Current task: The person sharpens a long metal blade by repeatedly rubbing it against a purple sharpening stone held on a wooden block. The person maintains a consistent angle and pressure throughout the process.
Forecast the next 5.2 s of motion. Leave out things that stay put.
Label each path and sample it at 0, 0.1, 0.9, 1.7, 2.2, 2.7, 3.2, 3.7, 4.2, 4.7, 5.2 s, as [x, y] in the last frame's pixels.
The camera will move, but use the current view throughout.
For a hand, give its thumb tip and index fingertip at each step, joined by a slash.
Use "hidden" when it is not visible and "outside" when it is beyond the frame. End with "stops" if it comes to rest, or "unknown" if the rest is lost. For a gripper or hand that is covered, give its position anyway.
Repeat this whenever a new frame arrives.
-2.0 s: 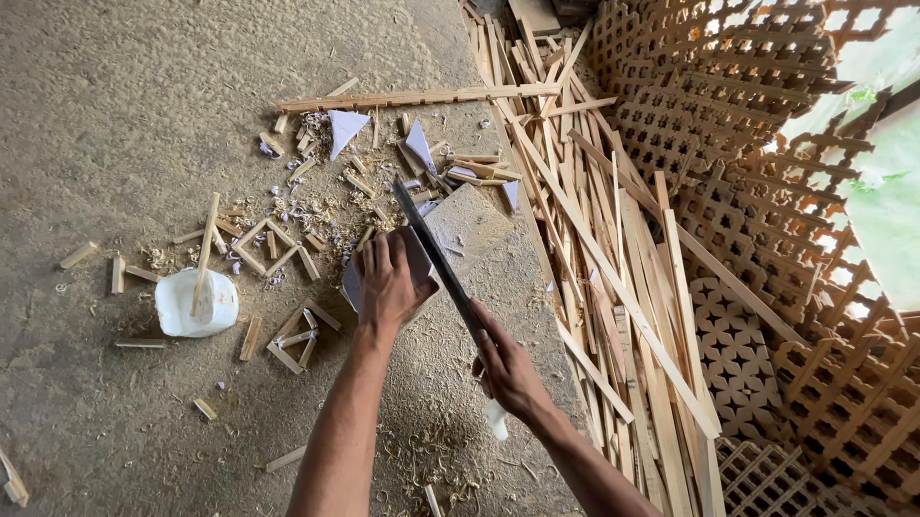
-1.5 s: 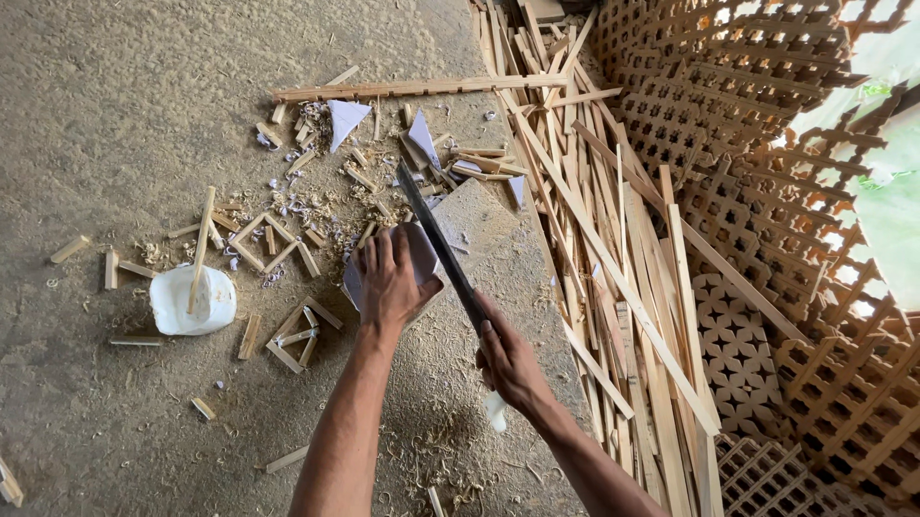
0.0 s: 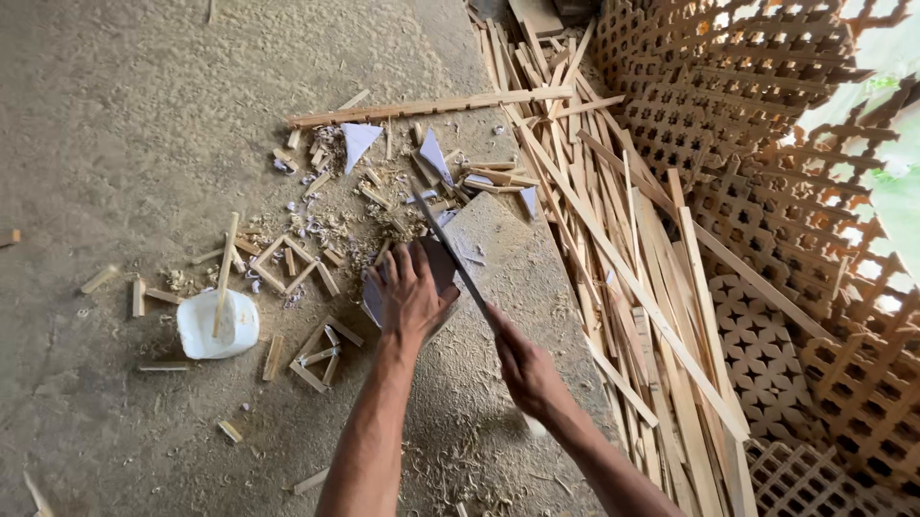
long metal blade with white handle: [474, 293] [464, 272] [525, 276] [586, 357] [621, 359] [556, 291] [501, 276] [502, 272] [507, 275] stops
flat rounded purple slab: [408, 280] [407, 276] [409, 284] [409, 303] [416, 287] [415, 287] [413, 279] [424, 281] [428, 280] [415, 280] [419, 280]
left hand: [468, 288]/[414, 237] [470, 291]/[414, 236] [455, 301]/[426, 252] [447, 325]/[398, 280] [442, 327]/[432, 272] [462, 307]/[436, 274] [453, 307]/[440, 275] [441, 316]/[448, 299] [460, 302]/[410, 262] [448, 298]/[390, 258] [455, 293]/[406, 260]
right hand: [499, 337]/[487, 303] [480, 307]/[473, 275] [538, 317]/[531, 283] [609, 422]/[606, 386] [641, 410]/[633, 382] [575, 354]/[568, 331] [523, 315]/[515, 306] [528, 312]/[519, 323] [529, 315]/[520, 327] [529, 315]/[519, 319] [524, 318]/[518, 307]

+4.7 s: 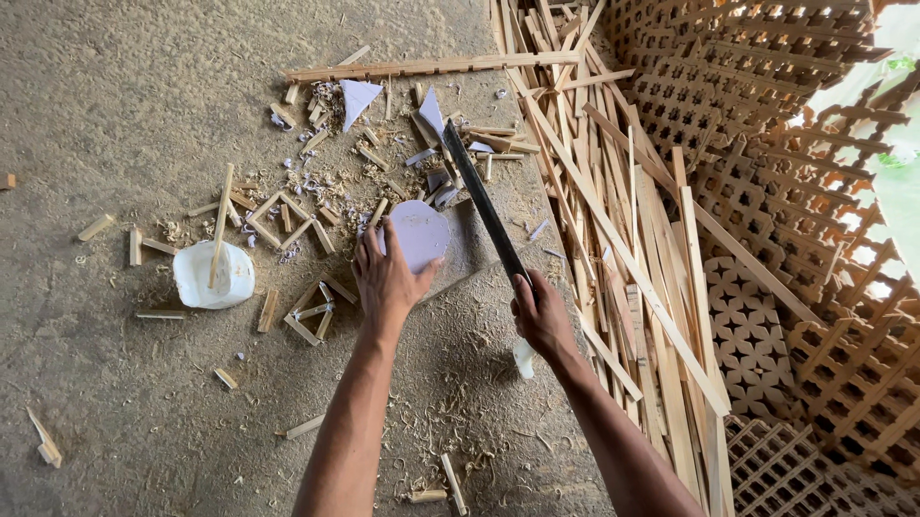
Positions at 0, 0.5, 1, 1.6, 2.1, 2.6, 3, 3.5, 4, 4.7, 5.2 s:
long metal blade with white handle: [502, 241] [499, 246] [470, 238] [460, 222] [466, 241] [475, 254] [453, 210] [498, 273] [605, 294] [580, 310] [553, 318]
left hand: [441, 260]/[385, 219] [449, 256]/[402, 221] [467, 259]/[408, 219] [463, 252]/[417, 216] [459, 255]/[421, 223] [461, 253]/[424, 222] [446, 250]/[427, 220] [454, 247]/[412, 213] [455, 280]/[426, 232] [403, 281]/[444, 268] [468, 263]/[420, 225]
right hand: [520, 281]/[510, 284] [515, 282]/[510, 273] [481, 282]/[475, 245] [478, 275]/[469, 236] [483, 292]/[473, 255] [495, 317]/[484, 277] [474, 264]/[461, 228] [525, 332]/[519, 297] [620, 349]/[623, 315] [596, 371]/[597, 344] [573, 373]/[572, 344]

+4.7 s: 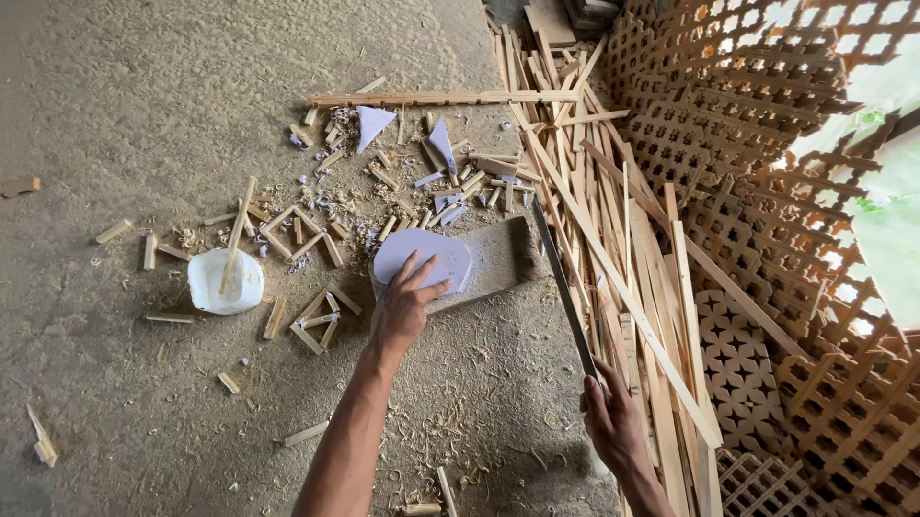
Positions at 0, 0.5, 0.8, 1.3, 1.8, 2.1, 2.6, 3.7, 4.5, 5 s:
long metal blade with white handle: [575, 327] [550, 334] [552, 325] [536, 314] [487, 262] [477, 245] [486, 261] [482, 250] [497, 277] [495, 284]
flat rounded purple slab: [423, 263] [427, 256] [437, 255] [440, 254] [443, 250] [443, 250] [445, 248] [443, 249] [443, 251] [432, 246]
left hand: [407, 293]/[446, 283] [470, 279]/[425, 241] [427, 299]/[441, 276] [472, 273]/[424, 233] [473, 273]/[437, 235] [475, 276]/[439, 236] [478, 270]/[441, 235] [473, 274]/[442, 234] [464, 277]/[442, 236] [461, 261]/[424, 228]
right hand: [590, 386]/[591, 361] [567, 387]/[567, 360] [570, 377]/[568, 353] [554, 368]/[554, 337] [504, 312]/[501, 280] [488, 302]/[485, 270] [501, 328]/[495, 296] [497, 308]/[490, 275] [515, 342]/[508, 304] [512, 343]/[508, 308]

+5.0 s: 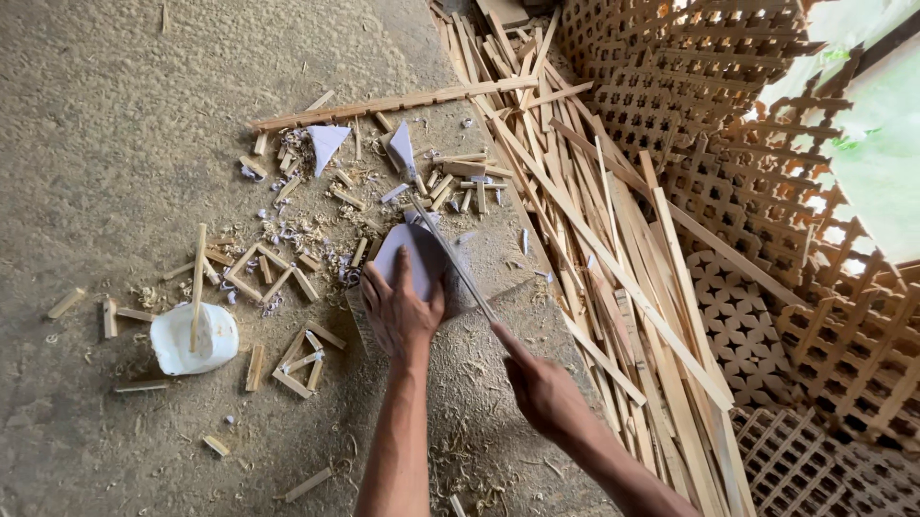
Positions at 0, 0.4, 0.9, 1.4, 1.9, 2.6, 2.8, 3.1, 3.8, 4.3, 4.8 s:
long metal blade with white handle: [479, 299] [582, 317] [501, 318] [457, 285] [468, 301] [473, 302] [480, 312] [443, 262] [437, 258] [483, 313] [456, 284]
flat rounded purple slab: [408, 266] [417, 271] [403, 291] stops
left hand: [441, 277]/[397, 247] [449, 291]/[411, 249] [456, 304]/[404, 253] [459, 310]/[412, 258] [447, 294]/[402, 257] [410, 283]/[401, 253] [458, 298]/[403, 252] [416, 294]/[400, 253] [421, 291]/[401, 257] [452, 300]/[409, 255] [447, 295]/[403, 251]
right hand: [506, 359]/[497, 321] [600, 378]/[600, 345] [533, 374]/[526, 337] [487, 339]/[477, 304] [502, 359]/[488, 326] [506, 351]/[492, 317] [516, 368]/[503, 331] [475, 303]/[460, 272] [465, 297]/[450, 265] [514, 367]/[499, 330] [485, 341]/[471, 304]

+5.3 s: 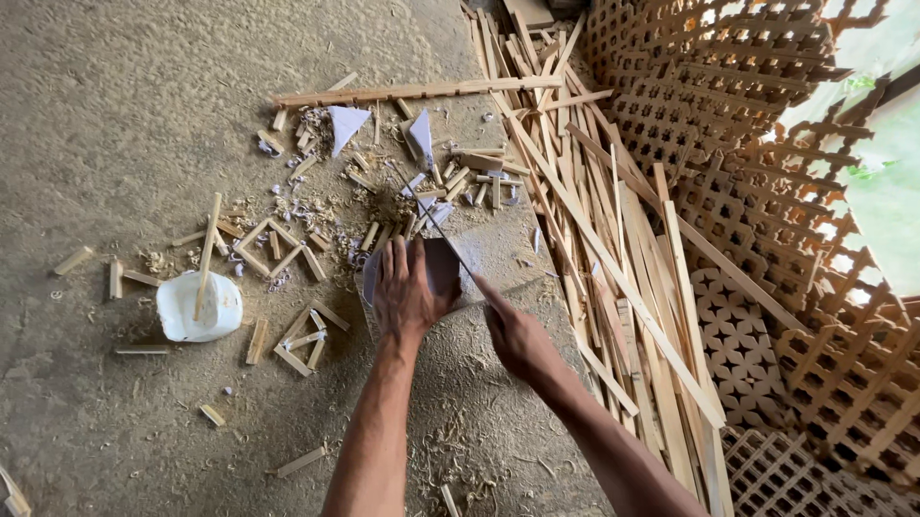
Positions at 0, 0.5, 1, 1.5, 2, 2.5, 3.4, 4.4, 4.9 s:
long metal blade with white handle: [466, 267] [509, 342] [577, 276] [507, 305] [473, 284] [489, 320] [478, 294] [625, 314] [534, 310]
left hand: [464, 280]/[415, 236] [458, 273]/[404, 230] [455, 279]/[405, 235] [469, 294]/[416, 239] [464, 301]/[421, 252] [463, 300]/[419, 254] [457, 296]/[420, 244] [458, 309]/[425, 250] [457, 297]/[406, 240]
right hand: [487, 307]/[477, 275] [541, 408]/[532, 364] [591, 327]/[583, 289] [535, 367]/[530, 329] [494, 336]/[486, 300] [514, 391]/[502, 348] [504, 344]/[496, 308] [631, 372]/[640, 330] [555, 367]/[551, 329]

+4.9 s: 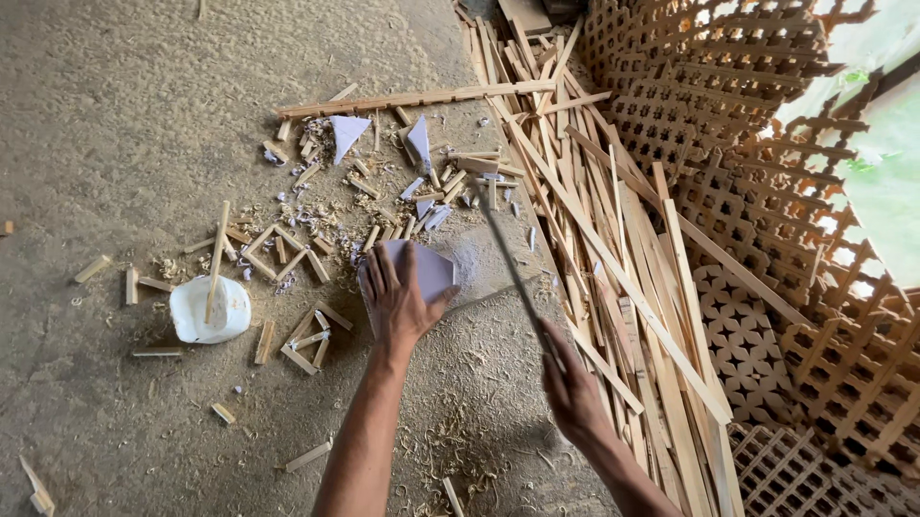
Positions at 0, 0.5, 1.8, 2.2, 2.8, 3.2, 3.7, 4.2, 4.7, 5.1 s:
long metal blade with white handle: [528, 304] [462, 275] [479, 304] [445, 247] [486, 296] [469, 274] [496, 306] [459, 261] [490, 313] [534, 296]
flat rounded purple slab: [407, 274] [405, 270] [405, 261] stops
left hand: [454, 293]/[404, 240] [434, 278]/[413, 242] [428, 259]/[414, 232] stops
right hand: [549, 359]/[545, 323] [481, 322]/[472, 290] [504, 358]/[498, 322] [465, 288]/[457, 257] [506, 335]/[496, 303] [484, 304]/[473, 272] [528, 355]/[511, 323] [476, 287]/[462, 260] [517, 375]/[510, 337] [557, 359]/[553, 322]

